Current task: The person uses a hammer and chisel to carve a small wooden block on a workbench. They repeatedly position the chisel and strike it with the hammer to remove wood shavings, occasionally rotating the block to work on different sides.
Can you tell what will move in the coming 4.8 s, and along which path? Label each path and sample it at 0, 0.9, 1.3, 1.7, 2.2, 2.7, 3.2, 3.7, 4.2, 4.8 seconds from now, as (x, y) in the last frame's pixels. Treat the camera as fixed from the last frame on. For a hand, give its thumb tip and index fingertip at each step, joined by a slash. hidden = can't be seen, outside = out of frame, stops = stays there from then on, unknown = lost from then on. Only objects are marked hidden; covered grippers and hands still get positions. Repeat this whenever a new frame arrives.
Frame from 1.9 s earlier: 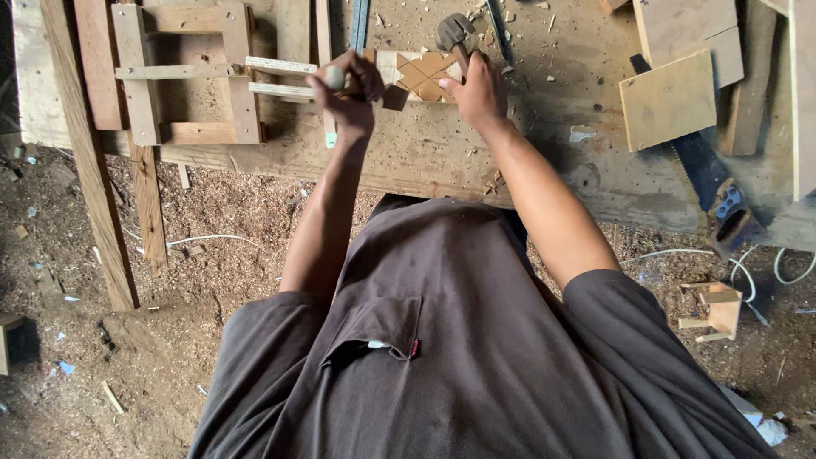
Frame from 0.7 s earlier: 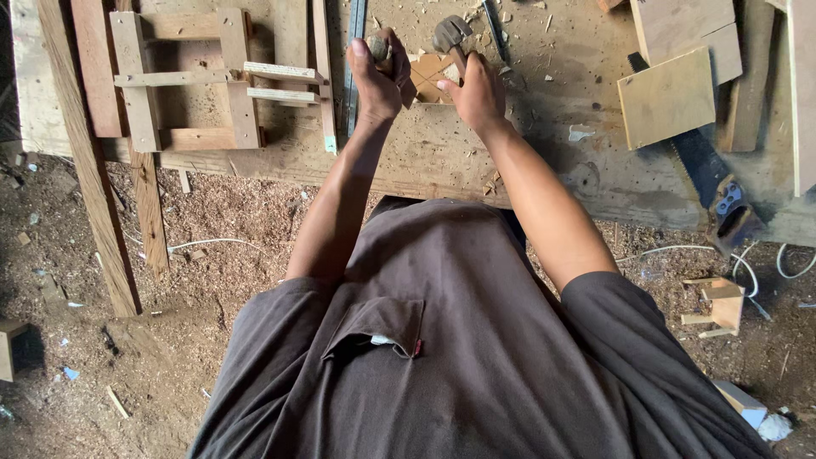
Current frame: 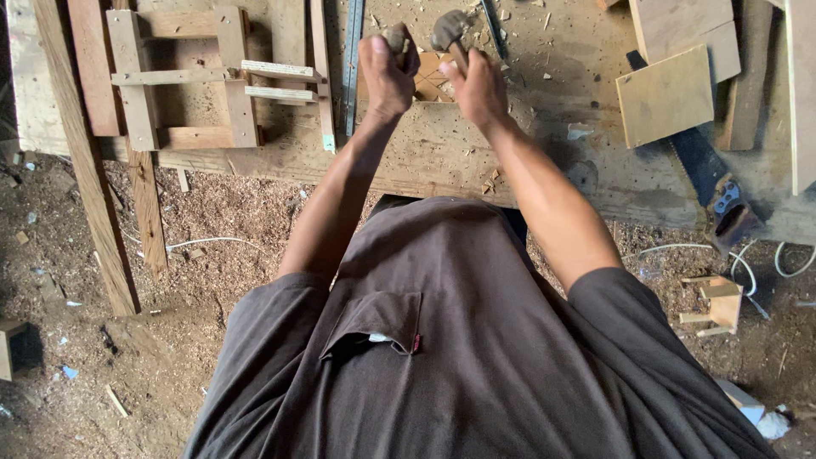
wooden-handled chisel: (400, 50) (411, 45) (420, 57) (422, 59) (426, 69) (376, 59) (396, 69) (382, 83) (381, 64) (404, 55)
claw hammer: (467, 64) (578, 72) (494, 15) (500, 30) (505, 42) (508, 50) (500, 64) stops
left hand: (377, 40)/(396, 58) (429, 45)/(423, 48) (445, 49)/(434, 55) (447, 51)/(439, 67) (447, 57)/(444, 71) (390, 30)/(394, 57) (418, 45)/(418, 73) (402, 65)/(394, 101) (396, 34)/(398, 68) (427, 32)/(410, 61)
right hand: (447, 65)/(462, 66) (483, 53)/(501, 28) (479, 36)/(493, 23) (545, 23)/outside outside/(544, 10) (498, 54)/(510, 40) (449, 104)/(450, 72) (443, 108)/(444, 76) stops

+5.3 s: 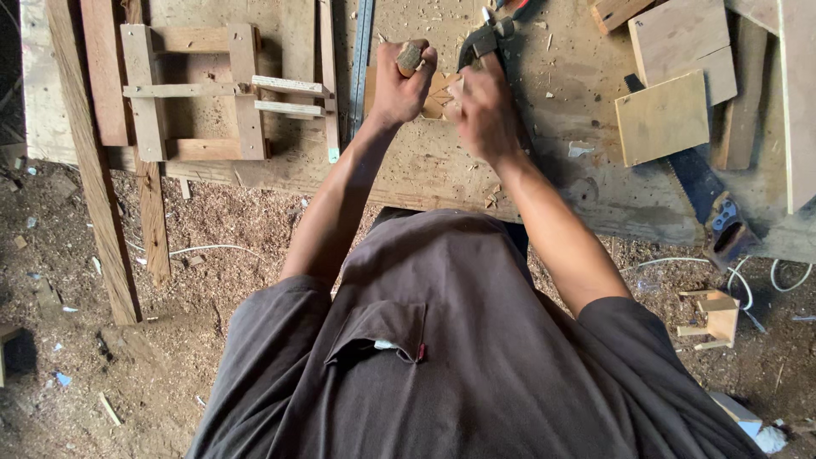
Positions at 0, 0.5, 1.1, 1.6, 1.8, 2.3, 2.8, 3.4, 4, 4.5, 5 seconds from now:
wooden-handled chisel: (409, 64) (406, 62) (400, 61) (415, 71) (405, 67) (388, 91) (358, 96) (378, 89) (376, 94) (383, 93) (386, 91)
claw hammer: (496, 77) (504, 59) (540, 77) (520, 69) (534, 47) (501, 78) stops
left hand: (433, 45)/(419, 74) (432, 50)/(421, 79) (429, 51)/(424, 78) (438, 55)/(425, 77) (428, 52)/(421, 82) (405, 67)/(399, 100) (351, 66)/(369, 94) (381, 63)/(396, 88) (374, 66)/(393, 87) (388, 65)/(396, 93) (394, 62)/(401, 90)
right hand: (458, 104)/(463, 79) (503, 61)/(510, 57) (491, 49)/(506, 23) (503, 60)/(521, 58) (523, 55)/(533, 46) (478, 101)/(478, 74) (447, 123)/(448, 95) stops

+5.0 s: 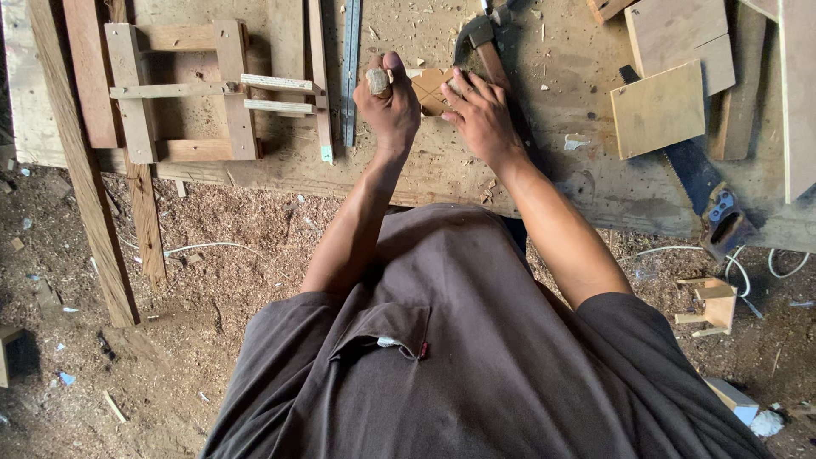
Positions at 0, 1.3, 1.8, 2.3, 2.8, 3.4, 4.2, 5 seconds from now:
wooden-handled chisel: (383, 85) (437, 83) (435, 79) (479, 112) (480, 132) (371, 71) (405, 53) (410, 46)
claw hammer: (498, 75) (607, 29) (592, 40) (592, 75) (556, 112) (559, 120) stops
left hand: (390, 56)/(398, 84) (456, 84)/(439, 95) (453, 85)/(449, 89) (515, 114)/(504, 102) (533, 155)/(533, 128) (394, 44)/(392, 65) (421, 24)/(423, 51) (429, 19)/(431, 44)
right hand: (442, 116)/(443, 87) (587, 34)/(578, 31) (603, 75)/(597, 50) (582, 74)/(583, 93) (539, 104)/(558, 88) (489, 108)/(496, 79) (457, 113)/(446, 94) (457, 113)/(448, 94)

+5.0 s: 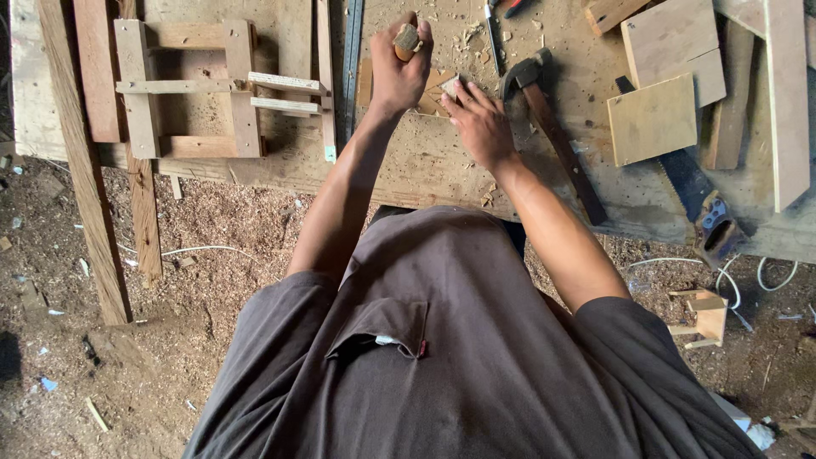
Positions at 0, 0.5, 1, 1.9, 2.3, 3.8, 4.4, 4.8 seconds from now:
wooden-handled chisel: (405, 48) (395, 51) (423, 55) (362, 58) (376, 56) (380, 60) (386, 55) (393, 59)
left hand: (424, 23)/(427, 48) (405, 25)/(395, 30) (439, 66)/(435, 33) (372, 32)/(365, 47) (391, 34)/(379, 54) (396, 35)/(389, 54) (404, 53)/(398, 39) (410, 61)/(404, 40)
right hand: (452, 117)/(444, 99) (454, 117)/(445, 97) (456, 114)/(446, 95) (452, 117)/(441, 99) (454, 117)/(441, 100) (449, 121)/(440, 101) (457, 115)/(452, 92) (521, 108)/(544, 89)

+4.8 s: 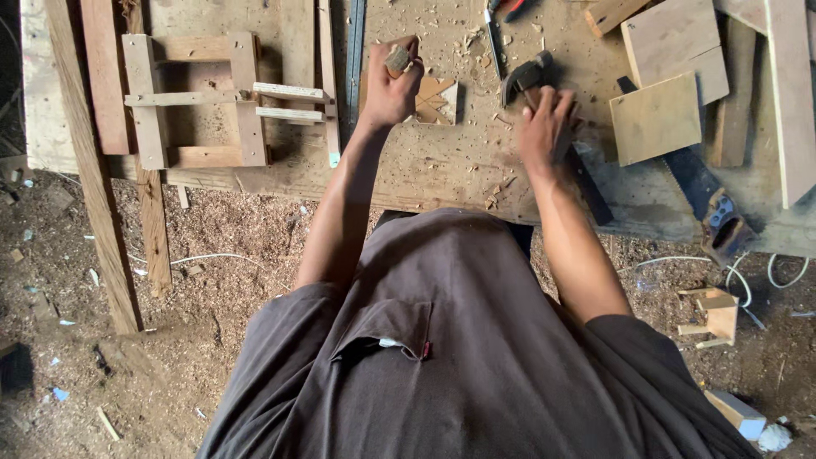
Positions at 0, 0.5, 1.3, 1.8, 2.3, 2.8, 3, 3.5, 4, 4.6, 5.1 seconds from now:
wooden-handled chisel: (398, 65) (412, 62) (418, 68) (426, 65) (405, 55) (381, 66) (392, 76) (386, 79) (346, 90) (335, 88) (344, 91)
claw hammer: (552, 128) (561, 74) (536, 65) (545, 74) (524, 24) (479, 96) (477, 94) (478, 93) (515, 108) (545, 96) (545, 96)
small carved wooden block: (428, 99) (428, 99) (428, 99) (428, 99) (428, 99) (429, 112) (432, 112) (431, 110) (430, 105) (418, 115) (423, 112)
left hand: (415, 67)/(409, 46) (432, 62)/(422, 71) (440, 71)/(432, 75) (446, 70)/(435, 78) (428, 53)/(416, 65) (394, 33)/(395, 62) (400, 55)/(404, 71) (401, 59)/(401, 93) (348, 58)/(363, 89) (335, 53)/(352, 82) (344, 56)/(357, 87)
right hand: (526, 112)/(549, 92) (533, 44)/(537, 47) (476, 42)/(486, 28) (477, 45)/(483, 11) (495, 22)/(506, 16) (448, 103)/(475, 83) (441, 104)/(470, 87) (446, 101)/(473, 90) (488, 90)/(509, 72) (436, 119)/(434, 113) (427, 144)/(433, 114)

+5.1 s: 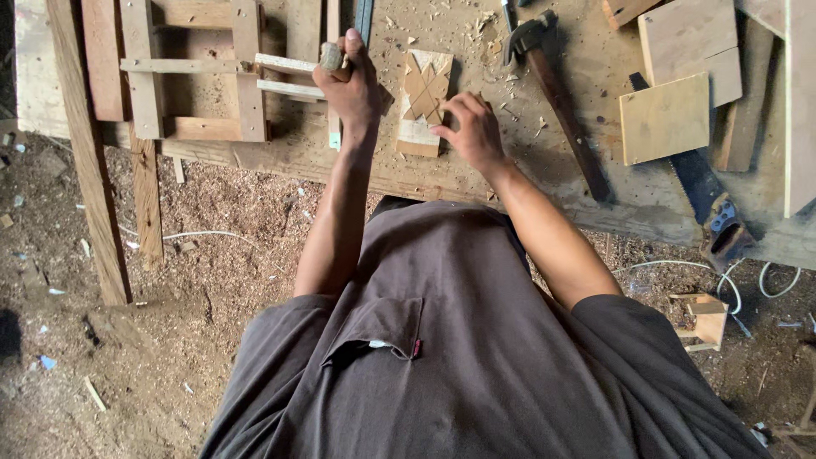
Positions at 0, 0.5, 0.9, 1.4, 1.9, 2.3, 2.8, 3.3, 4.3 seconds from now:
wooden-handled chisel: (351, 71) (350, 71) (359, 83) (362, 84) (370, 110) (379, 109) (383, 106) (380, 111) (370, 81)
left hand: (353, 35)/(365, 68) (351, 35)/(362, 73) (358, 47)/(370, 79) (364, 48)/(375, 75) (373, 79)/(376, 104) (381, 83)/(386, 105) (381, 85)/(385, 105) (380, 86)/(382, 105) (385, 63)/(388, 80)
right hand: (433, 132)/(441, 101) (435, 130)/(448, 101) (437, 130)/(446, 103) (440, 111)/(443, 77) (438, 126)/(442, 95) (436, 152)/(445, 101) (453, 144)/(455, 118) (447, 152)/(452, 112) (439, 149)/(453, 111)

